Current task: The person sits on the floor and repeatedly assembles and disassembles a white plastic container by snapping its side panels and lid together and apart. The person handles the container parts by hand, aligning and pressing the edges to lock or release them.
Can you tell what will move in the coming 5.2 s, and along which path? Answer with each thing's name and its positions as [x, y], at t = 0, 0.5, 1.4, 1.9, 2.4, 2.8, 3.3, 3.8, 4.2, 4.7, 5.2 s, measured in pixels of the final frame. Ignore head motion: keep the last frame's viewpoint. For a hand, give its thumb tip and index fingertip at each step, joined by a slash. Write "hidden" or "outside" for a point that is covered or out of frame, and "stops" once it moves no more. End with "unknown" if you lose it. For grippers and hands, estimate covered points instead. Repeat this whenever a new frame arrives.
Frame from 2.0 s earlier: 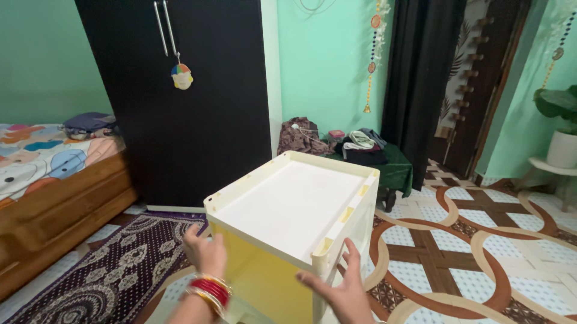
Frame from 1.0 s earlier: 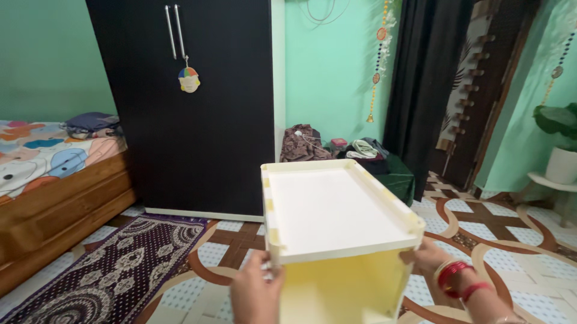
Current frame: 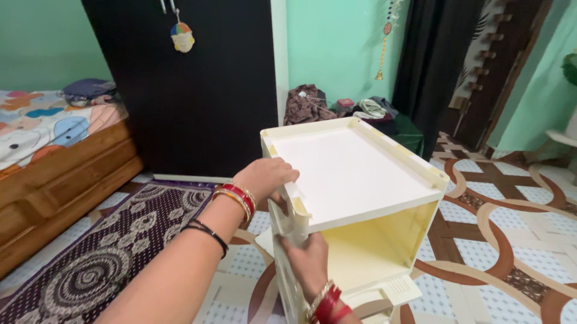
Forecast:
cream plastic storage container: [343, 243] [338, 238] [292, 263] [294, 261] [292, 259] [292, 257] [297, 257] [298, 254] [294, 258] [291, 264] [288, 255]
white tray-shaped container lid: [347, 167] [355, 160] [288, 176] [290, 178] [289, 178] [287, 176] [286, 170] [293, 175] [290, 178] [288, 175] [287, 167]
left hand: [286, 208]/[289, 181] [308, 210]/[305, 177] [355, 238]/[326, 214] [365, 228]/[323, 225] [364, 229]/[321, 227] [363, 221]/[320, 221] [363, 194]/[319, 197] [367, 208]/[326, 205] [360, 218]/[324, 217] [236, 220]/[170, 224] [239, 207]/[217, 232]
right hand: [280, 240]/[294, 223] [319, 239]/[319, 217] [363, 249]/[359, 228] [383, 238]/[374, 221] [383, 236]/[375, 219] [383, 234]/[374, 220] [383, 240]/[377, 225] [387, 242]/[381, 226] [386, 240]/[380, 224] [400, 206]/[380, 204] [375, 192]/[369, 203]

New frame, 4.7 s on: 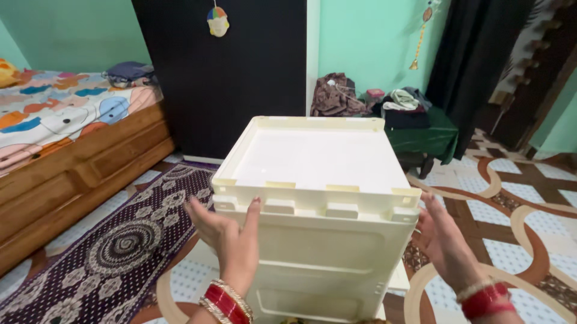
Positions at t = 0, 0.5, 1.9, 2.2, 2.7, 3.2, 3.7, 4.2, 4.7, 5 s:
cream plastic storage container: [316, 243] [312, 235] [327, 232] [329, 225] [338, 215] [333, 216] [322, 213] [319, 213] [331, 216] [336, 217]
white tray-shaped container lid: [317, 157] [316, 151] [334, 158] [335, 156] [340, 150] [344, 156] [335, 150] [331, 150] [338, 152] [341, 153]
left hand: [265, 197]/[204, 197] [269, 185]/[244, 209] [345, 246]/[285, 209] [330, 241]/[278, 206] [277, 211]/[270, 185] [273, 191]/[255, 175] [407, 236]/[388, 222] [375, 234]/[370, 221] [346, 239]/[340, 218] [350, 221]/[355, 212]
right hand: [430, 196]/[408, 193] [404, 181]/[397, 191] [399, 179]/[413, 159] [411, 183]/[413, 165] [405, 215]/[416, 200] [385, 237]/[405, 226] [378, 248]/[388, 233] [352, 244]/[370, 237] [340, 248]/[353, 241] [380, 220]/[381, 195]

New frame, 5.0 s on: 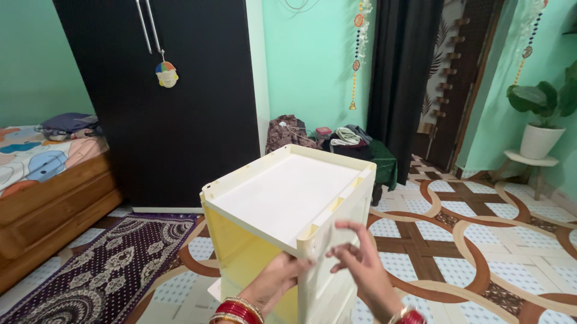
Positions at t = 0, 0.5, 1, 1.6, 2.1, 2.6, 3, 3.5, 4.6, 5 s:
cream plastic storage container: [293, 257] [292, 260] [291, 256] [291, 253] [288, 253] [292, 249] [292, 247] [303, 256] [303, 263] [299, 262]
left hand: [306, 259]/[312, 249] [281, 228]/[302, 232] [282, 232]/[294, 234] [282, 235]/[290, 237] [279, 234]/[286, 237] [280, 232]/[288, 234] [293, 241]/[290, 236] [264, 238]/[267, 238] [234, 233]/[244, 238] [229, 236]/[240, 233]
right hand: [334, 253]/[333, 228] [314, 251]/[307, 221] [313, 254]/[309, 223] [313, 257]/[311, 224] [310, 255]/[309, 225] [311, 253]/[310, 224] [318, 256]/[318, 231] [283, 266]/[298, 236] [391, 225]/[380, 216] [389, 224]/[380, 219]

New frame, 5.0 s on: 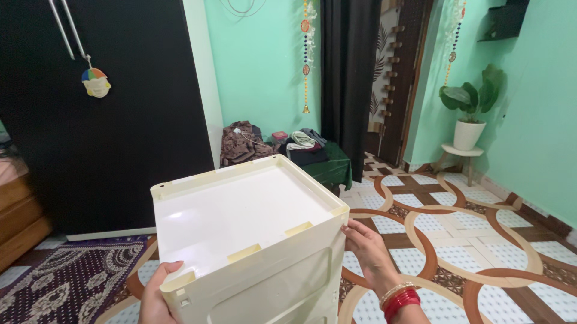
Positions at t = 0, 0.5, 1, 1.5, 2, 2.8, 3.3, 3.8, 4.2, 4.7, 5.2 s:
cream plastic storage container: [257, 279] [256, 278] [254, 283] [254, 283] [252, 289] [265, 279] [266, 288] [265, 287] [266, 286] [264, 283] [267, 287]
white tray-shaped container lid: [245, 214] [244, 215] [243, 219] [244, 219] [245, 220] [256, 215] [257, 207] [256, 206] [259, 208] [256, 207] [263, 206]
left hand: [176, 262]/[191, 256] [173, 263]/[189, 258] [173, 261]/[181, 265] [168, 261]/[180, 264] [164, 263]/[174, 265] [163, 273]/[180, 269] [191, 302]/[192, 286] [191, 302]/[190, 286] [193, 296]/[192, 290] [192, 300]/[190, 293] [200, 299]/[199, 291]
right hand: [344, 228]/[336, 223] [345, 228]/[341, 224] [342, 229]/[339, 227] [341, 233]/[339, 230] [353, 231]/[341, 233] [340, 206]/[344, 212] [343, 197]/[350, 204] [342, 198]/[349, 203] [343, 200]/[350, 207] [341, 196]/[348, 200] [231, 264]/[235, 242]

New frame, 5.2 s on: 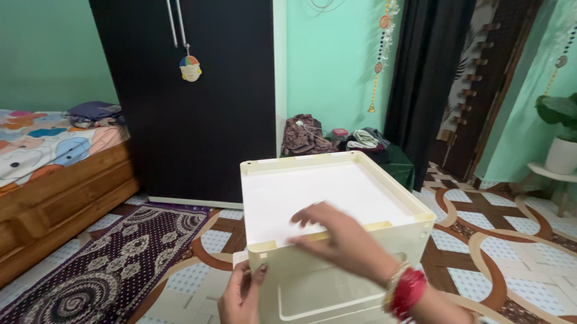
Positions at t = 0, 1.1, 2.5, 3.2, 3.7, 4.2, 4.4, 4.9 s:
cream plastic storage container: [332, 270] [311, 246] stops
white tray-shaped container lid: [326, 196] [348, 187] [567, 299] outside outside outside stops
left hand: [262, 269]/[260, 262] [257, 265]/[257, 255] outside outside outside outside outside/[420, 314] [256, 214]/[253, 238]
right hand: [300, 242]/[304, 224] [292, 224]/[316, 202] outside outside outside outside outside [352, 248]/[382, 265]

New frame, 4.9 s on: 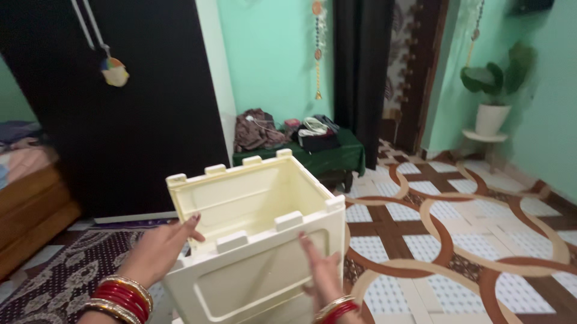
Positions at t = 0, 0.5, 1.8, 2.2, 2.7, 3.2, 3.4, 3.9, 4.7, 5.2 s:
cream plastic storage container: [257, 248] [268, 232] [268, 232] [272, 233] [277, 243] [278, 259] [276, 261] [248, 250] stops
small flat cream plastic panel: [307, 191] [307, 191] [319, 199] [321, 200] [328, 203] [355, 190] [393, 154] [441, 265] outside outside
left hand: [196, 218]/[200, 243] [220, 234]/[214, 260] [296, 248]/[301, 238] [282, 199]/[285, 199] [254, 198]/[241, 166] [255, 202]/[240, 167] [257, 203]/[237, 169] [317, 176]/[299, 141] outside/[413, 302] [408, 313]/[393, 279]
right hand: [302, 235]/[337, 246] [246, 232]/[305, 248] [341, 197]/[335, 192] [344, 197]/[339, 192] [351, 202]/[348, 195] [387, 178]/[385, 166] [430, 159]/[435, 150] [475, 277]/[472, 278] outside outside

